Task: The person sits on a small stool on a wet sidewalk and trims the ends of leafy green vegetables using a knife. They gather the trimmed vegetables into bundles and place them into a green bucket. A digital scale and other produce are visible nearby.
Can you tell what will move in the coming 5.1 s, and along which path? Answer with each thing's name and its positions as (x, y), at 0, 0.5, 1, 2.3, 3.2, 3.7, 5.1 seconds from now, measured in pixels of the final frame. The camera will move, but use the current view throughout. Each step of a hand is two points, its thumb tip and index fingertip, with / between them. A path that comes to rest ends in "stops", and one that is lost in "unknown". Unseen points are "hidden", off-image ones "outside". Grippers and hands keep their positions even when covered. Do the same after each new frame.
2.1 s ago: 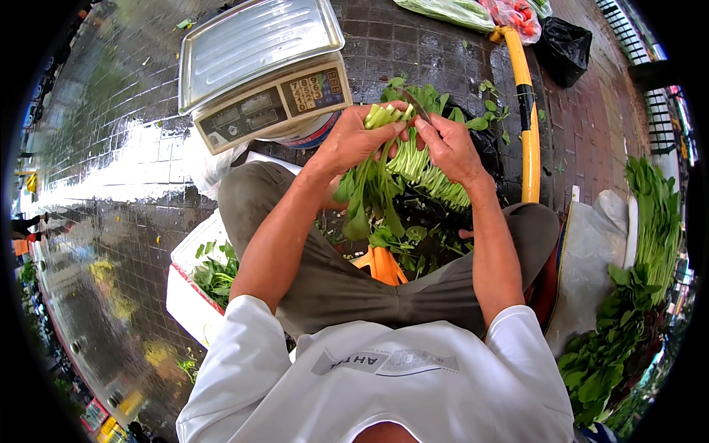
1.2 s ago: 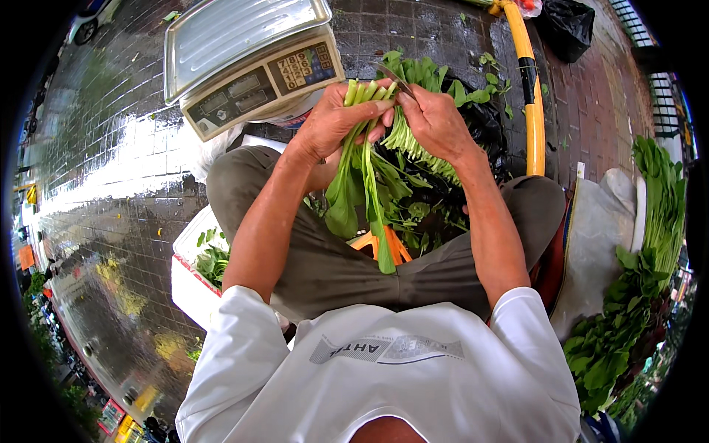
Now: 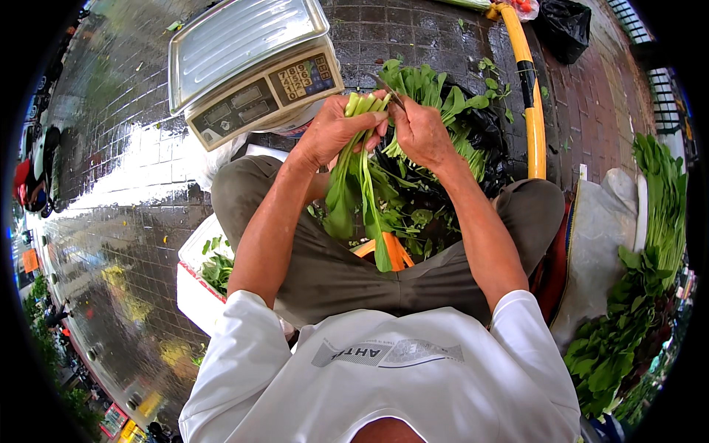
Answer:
thick bunch of leafy greens: (356, 164) (352, 154) (352, 153) (437, 97) (551, 326) (473, 405) (433, 347)
left hand: (382, 115)/(390, 97) (377, 107)/(379, 91) (375, 96)/(378, 87) (443, 47)/(443, 60) (576, 316)/(574, 313) (557, 328)/(554, 308) (573, 208)/(568, 193)
right hand: (393, 107)/(391, 107) (396, 105)/(393, 96) (403, 129)/(406, 132) (428, 131)/(466, 84) (533, 336)/(538, 331) (468, 405)/(468, 407) (435, 342)/(441, 353)

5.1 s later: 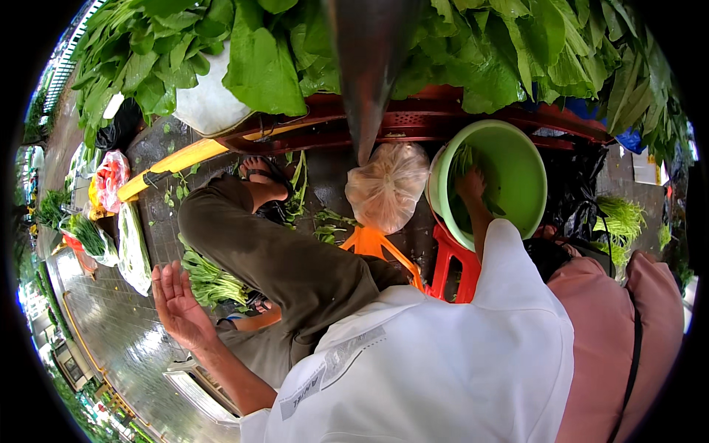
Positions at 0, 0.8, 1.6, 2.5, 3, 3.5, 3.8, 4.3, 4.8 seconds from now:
small curved knife with wooden handle: hidden (235, 244) (235, 244) (217, 256) (233, 277) (174, 279) (167, 288) (179, 305) (164, 269)
small bunch of leafy green stalks: hidden hidden hidden hidden (222, 267) (203, 296) (211, 320) (234, 333) (239, 334)
left hand: (154, 296)/(156, 268) (154, 309)/(153, 297) (151, 308)/(152, 300) (154, 321)/(156, 315) (156, 321)/(158, 314) (172, 313)/(171, 308) (190, 308)/(189, 296) (200, 320)/(195, 307) (203, 332)/(200, 324)
right hand: (455, 178)/(473, 163) (474, 184)/(479, 176) (210, 263)/(211, 255) (229, 262)/(230, 253) (244, 277)/(246, 270) (192, 286)/(195, 282) (183, 297)/(187, 292) (186, 304)/(194, 298) (171, 273)/(180, 272)

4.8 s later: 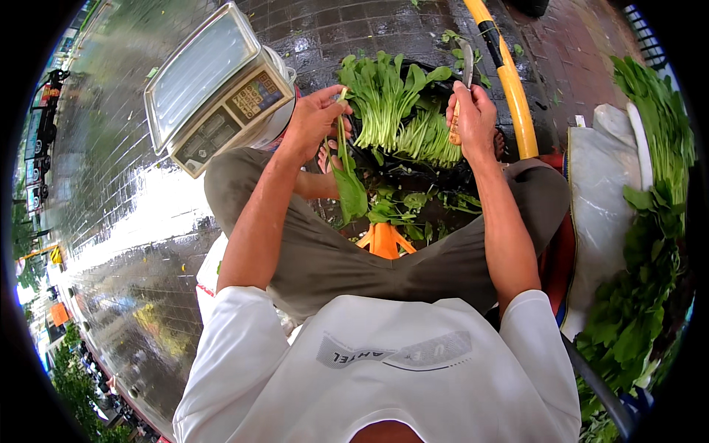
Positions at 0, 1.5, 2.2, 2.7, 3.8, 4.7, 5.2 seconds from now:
small curved knife with wooden handle: (466, 78) (489, 121) (499, 117) (508, 99) (462, 42) (397, 85) (391, 88)
small bunch of leafy green stalks: (346, 161) (346, 175) (350, 181) (371, 158) (367, 111) (348, 147) (340, 154)
black plastic bag with pile of greens: (410, 124) (414, 130) (419, 126) (428, 111) (441, 92) stops
left hand: (347, 103)/(346, 90) (347, 132)/(342, 140) (345, 136)/(338, 142) (363, 117)/(358, 122) (388, 46)/(393, 54) (387, 86)/(400, 81) (385, 91)/(402, 87)
right hand: (457, 86)/(452, 97) (484, 129)/(491, 130) (492, 125)/(496, 128) (502, 110)/(506, 113) (455, 51)/(458, 57) (408, 101)/(409, 97) (404, 107)/(410, 106)

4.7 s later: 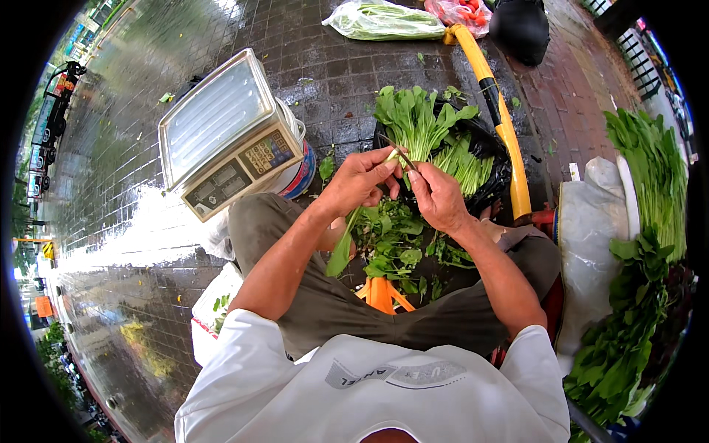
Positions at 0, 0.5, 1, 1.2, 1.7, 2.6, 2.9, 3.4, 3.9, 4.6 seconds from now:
small curved knife with wooden handle: (403, 158) (397, 161) (394, 168) (390, 164) (413, 154) (438, 143) (467, 123) (492, 111) (463, 129) (431, 145)
small bunch of leafy green stalks: (354, 216) (347, 222) (341, 226) (330, 227) (345, 186) (355, 121) (372, 124) (379, 130) (421, 151) (385, 199)
left hand: (394, 160)/(405, 153) (392, 166)/(407, 160) (386, 173)/(402, 164) (382, 174)/(394, 161) (346, 123)/(358, 113) (365, 115)/(371, 119) (380, 121)/(386, 126) (388, 127)/(393, 128) (429, 152)/(432, 140) (415, 158)/(428, 148)
right hand: (412, 175)/(413, 170) (408, 179)/(413, 179) (400, 184)/(405, 180) (400, 182)/(399, 166) (411, 214)/(404, 197) (434, 155)/(439, 162) (462, 133)/(469, 138) (485, 119)/(491, 135) (459, 141)/(463, 156) (438, 163)/(447, 173)

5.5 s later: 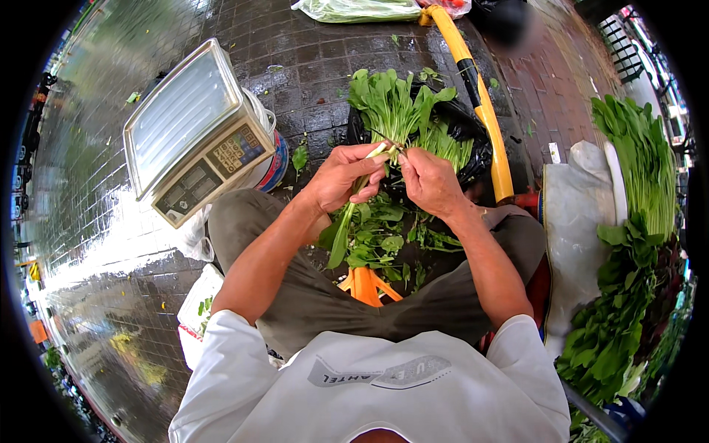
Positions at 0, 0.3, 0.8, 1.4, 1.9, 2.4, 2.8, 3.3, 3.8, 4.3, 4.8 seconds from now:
small curved knife with wooden handle: (392, 143) (391, 142) hidden hidden hidden hidden (445, 133) (474, 187) (459, 195) (428, 135) (408, 147)
small bunch of leafy green stalks: (353, 203) (351, 204) (327, 168) (376, 117) (356, 125) (366, 135) (388, 131) (441, 180) (407, 192) (369, 205) (349, 212)
left hand: (381, 157)/(396, 146) (378, 159)/(393, 145) (344, 123)/(353, 124) (384, 116)/(384, 125) (367, 116)/(371, 129) (380, 128)/(375, 142) (400, 127)/(397, 126) (435, 186)/(439, 178) (431, 160)/(428, 154) (396, 144)/(404, 131) (394, 151)/(403, 149)
right hand: (403, 160)/(413, 166) (398, 158)/(408, 162) (403, 184)/(393, 166) (440, 159)/(444, 159) (437, 167)/(440, 169) (432, 169)/(435, 172) (433, 144)/(437, 144) (462, 152)/(455, 157) (446, 150)/(440, 157) (425, 152)/(420, 146) (412, 163)/(411, 158)

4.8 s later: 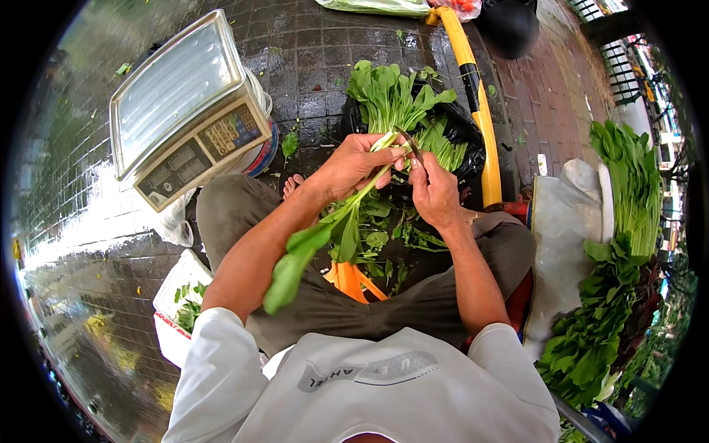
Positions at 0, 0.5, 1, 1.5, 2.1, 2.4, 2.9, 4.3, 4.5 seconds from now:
small curved knife with wooden handle: (412, 146) (406, 148) (396, 149) (398, 160) (408, 148) (443, 122) (451, 135) (404, 141) (405, 141)
small bunch of leafy green stalks: (347, 208) (340, 206) (326, 203) (347, 171) (364, 176) (370, 169) (368, 185) (361, 201) (356, 202)
left hand: (400, 149)/(408, 148) (395, 152)/(404, 149) (378, 143)/(384, 142) (365, 113)/(363, 127) (378, 113)/(374, 131) (382, 107)/(379, 125) (398, 137)/(397, 137) (399, 154)/(406, 154) (398, 157)/(407, 153)
right hand: (415, 163)/(413, 158) (409, 165)/(410, 163) (398, 170)/(401, 144) (395, 173)/(400, 175) (402, 154)/(403, 159) (435, 133)/(439, 137) (439, 150)/(441, 150) (408, 161)/(412, 161) (409, 159)/(412, 158)

